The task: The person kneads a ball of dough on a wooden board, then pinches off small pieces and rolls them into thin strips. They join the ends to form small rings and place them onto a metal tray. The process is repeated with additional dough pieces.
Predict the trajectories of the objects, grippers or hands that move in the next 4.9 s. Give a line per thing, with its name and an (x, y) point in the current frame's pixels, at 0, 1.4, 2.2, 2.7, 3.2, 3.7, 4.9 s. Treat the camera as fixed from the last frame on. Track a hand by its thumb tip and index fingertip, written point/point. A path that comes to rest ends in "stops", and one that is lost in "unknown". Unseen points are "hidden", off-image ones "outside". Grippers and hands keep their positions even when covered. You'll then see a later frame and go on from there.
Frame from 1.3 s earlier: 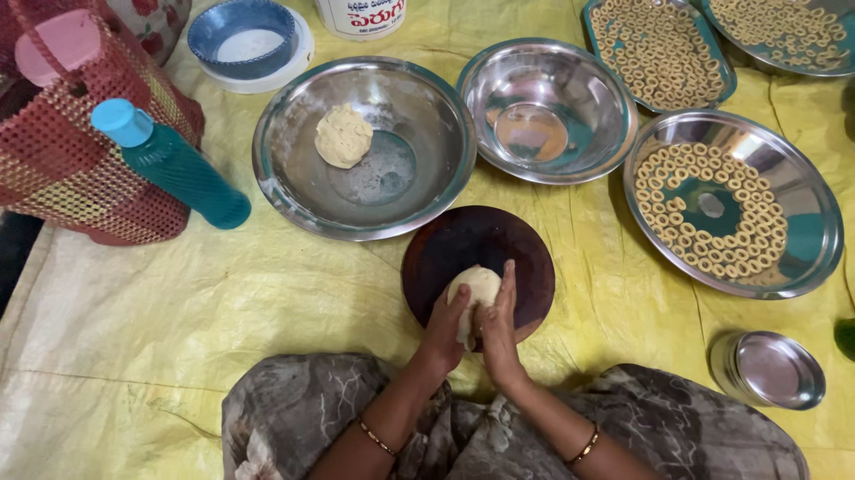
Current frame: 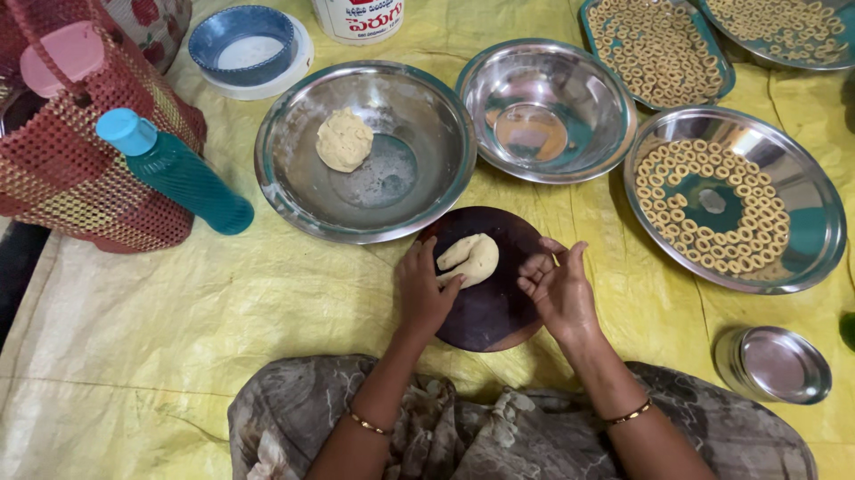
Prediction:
large portion of pale dough: (470, 259) (465, 255) (470, 281) (491, 239) (482, 289) (499, 255) (481, 279)
left hand: (464, 278)/(431, 238) (431, 271)/(416, 256) (437, 293)/(419, 254) (435, 301)/(425, 261) (454, 292)/(458, 264) (497, 269)/(492, 238) (503, 314)/(497, 275)
right hand: (583, 244)/(542, 244) (443, 279)/(455, 241) (460, 295)/(469, 272) (469, 266)/(488, 229) (493, 306)/(506, 275) (503, 257)/(514, 233) (497, 297)/(506, 265)

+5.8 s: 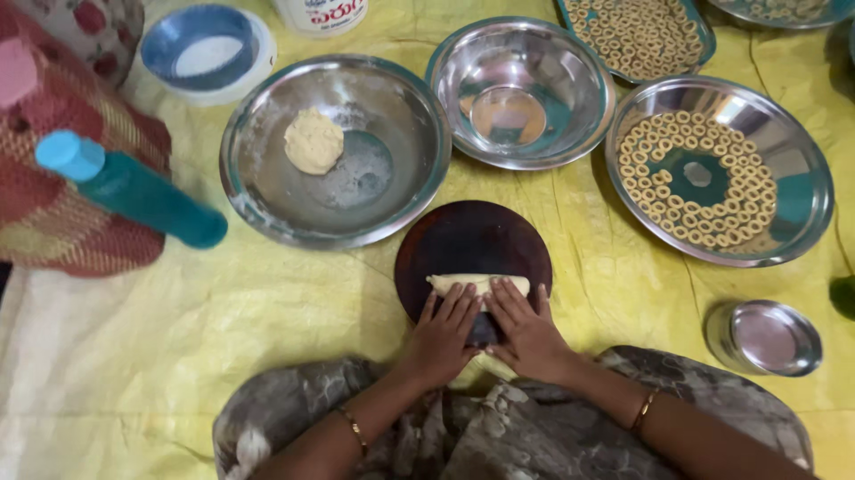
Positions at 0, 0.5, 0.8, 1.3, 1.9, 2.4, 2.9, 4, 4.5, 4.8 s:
large portion of pale dough: (478, 285) (475, 276) (466, 257) (454, 303) (481, 321) (430, 297) (435, 300) (433, 301) (436, 303) (455, 320)
small dough piece: hidden hidden hidden hidden hidden (498, 285) (489, 265) (482, 266) stops
left hand: (478, 345)/(478, 292) (425, 285)/(429, 278) (427, 282)/(436, 276) (461, 299)/(468, 289) (483, 334)/(478, 309) (447, 280)/(431, 263) (400, 264)/(437, 266) (391, 264)/(435, 264) (401, 271)/(436, 276) (419, 278)/(434, 245)
right hand: (491, 339)/(489, 290) (457, 292)/(468, 257) (464, 258)/(476, 247) (484, 308)/(474, 267) (497, 323)/(495, 308) (497, 257)/(489, 278) (472, 291)/(482, 251) (495, 269)/(498, 249) (485, 259)/(481, 245) (475, 303)/(468, 272)

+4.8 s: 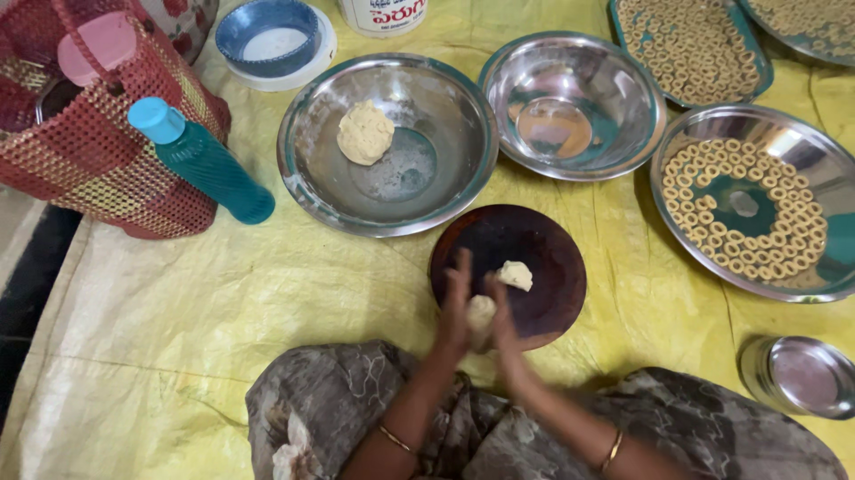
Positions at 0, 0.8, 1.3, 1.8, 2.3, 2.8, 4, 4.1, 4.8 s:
large portion of pale dough: (480, 320) (520, 309) (526, 322) (499, 317) (501, 322) (507, 318) (472, 272) (467, 260) (466, 266)
small dough piece: hidden hidden hidden hidden hidden hidden (556, 235) (555, 238) (548, 251)
left hand: (450, 275)/(464, 247) (496, 317)/(513, 283) (476, 320)/(510, 273) (468, 273)/(475, 243) (518, 327)/(518, 295) (526, 341)/(506, 307) (501, 285)/(467, 262) (496, 290)/(461, 254) (479, 272)/(461, 251)
right hand: (501, 305)/(495, 275) (558, 253)/(583, 220) (562, 273)/(562, 240) (524, 300)/(507, 275) (504, 292)/(504, 262) (491, 299)/(503, 293) (555, 247)/(559, 231) (531, 265)/(533, 241) (508, 290)/(508, 253)

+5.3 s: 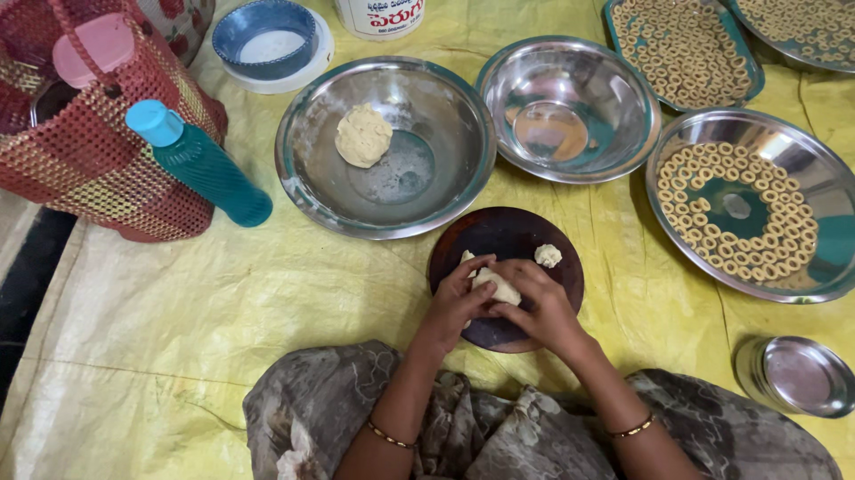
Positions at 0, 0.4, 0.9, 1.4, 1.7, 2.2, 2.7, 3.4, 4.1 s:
small dough piece: (496, 287) (494, 293) (499, 287) (443, 270) (440, 282) (448, 301) (534, 271) (499, 249) (501, 251)
left hand: (490, 286)/(492, 261) (506, 298)/(508, 268) (496, 292)/(500, 272) (429, 252)/(441, 251) (451, 270)/(446, 257) (428, 254)/(452, 283) (445, 265)/(469, 260) (432, 263)/(437, 262) (460, 269)/(453, 262)
right hand: (496, 307)/(497, 265) (501, 307)/(491, 279) (507, 301)/(506, 281) (517, 294)/(511, 263) (503, 309)/(508, 293) (508, 289)/(514, 261) (546, 262)/(533, 253) (495, 284)/(512, 241) (510, 305)/(504, 286)

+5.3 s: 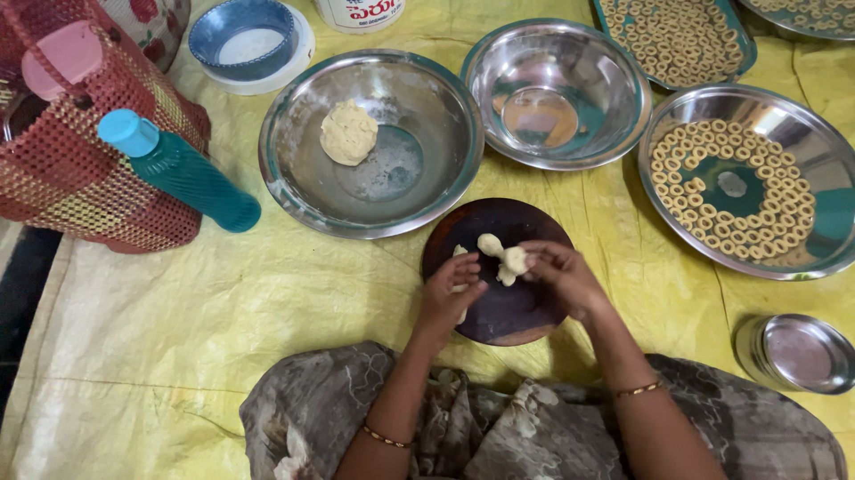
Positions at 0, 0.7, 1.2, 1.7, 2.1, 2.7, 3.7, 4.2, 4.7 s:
large portion of pale dough: (460, 284) (460, 284) (460, 284) (460, 284) (460, 284) (454, 276) (487, 306) (488, 306) (451, 294)
small dough piece: (514, 261) (475, 276) (459, 273) (464, 284) (502, 302) (500, 320) stops
left hand: (484, 287)/(478, 257) (485, 280)/(482, 260) (463, 272)/(457, 259) (471, 283)/(464, 268) (504, 306)/(505, 276) (480, 279)/(437, 253) (513, 327)/(486, 263) (513, 328)/(493, 257) (464, 271)/(453, 258)
right hand: (531, 262)/(523, 250) (498, 283)/(494, 274) (516, 271)/(521, 257) (513, 282)/(505, 270) (527, 277)/(535, 269) (524, 263)/(527, 255) (487, 284)/(493, 276) (509, 258)/(500, 278) (535, 249)/(541, 230)

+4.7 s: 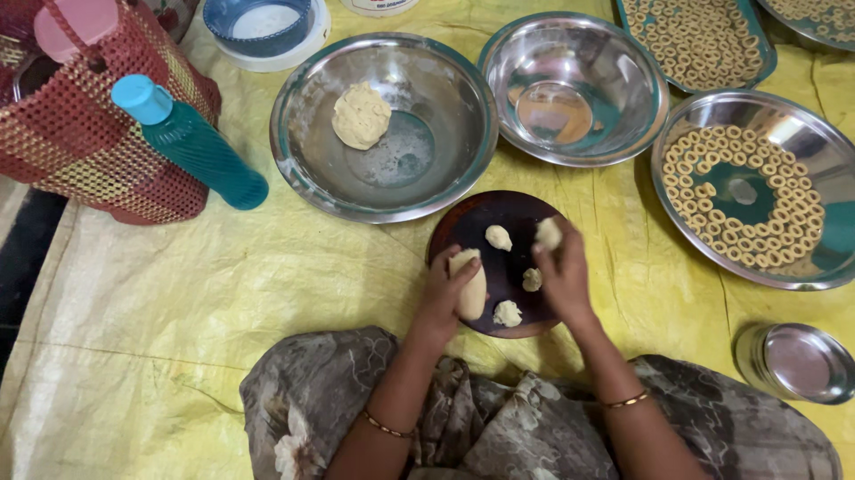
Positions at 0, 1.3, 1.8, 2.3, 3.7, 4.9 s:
large portion of pale dough: (468, 284) (506, 308) (474, 292) (481, 273) (499, 282) (480, 267)
left hand: (473, 265)/(461, 252) (501, 279)/(499, 269) (440, 267)/(455, 268) (460, 257)/(475, 259) (466, 266)/(483, 268) (465, 256)/(474, 252)
right hand: (545, 246)/(551, 228) (508, 268)/(495, 278) (549, 250)/(538, 251) (531, 261)/(531, 248) (532, 251)/(506, 263) (555, 244)/(560, 225)

